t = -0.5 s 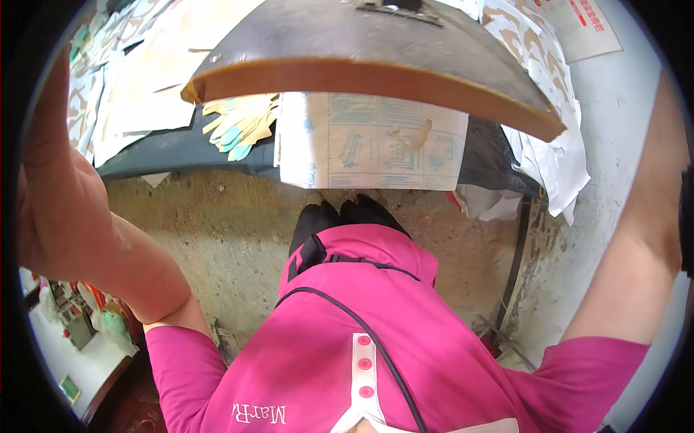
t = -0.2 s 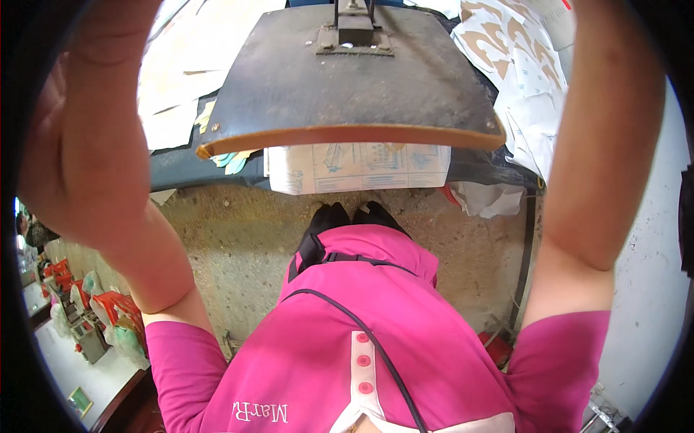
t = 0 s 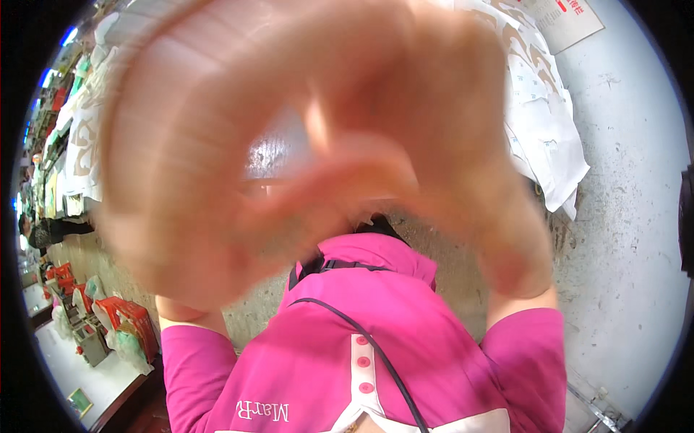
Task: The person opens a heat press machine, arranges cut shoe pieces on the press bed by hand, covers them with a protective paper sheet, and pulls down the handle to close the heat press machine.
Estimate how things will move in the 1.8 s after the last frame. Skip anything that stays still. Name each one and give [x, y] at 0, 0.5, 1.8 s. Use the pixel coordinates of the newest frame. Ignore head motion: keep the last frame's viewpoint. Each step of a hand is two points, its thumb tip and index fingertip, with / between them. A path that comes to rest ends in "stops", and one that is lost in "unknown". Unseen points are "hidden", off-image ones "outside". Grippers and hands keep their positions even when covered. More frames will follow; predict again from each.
heat press upper plate with handle: [280, 146] [355, 102] [322, 95]
left hand: [400, 202]/[352, 31] [378, 196]/[382, 167] [274, 237]/[273, 234]
right hand: [334, 72]/[358, 69] [334, 205]/[332, 193] [341, 177]/[336, 173]

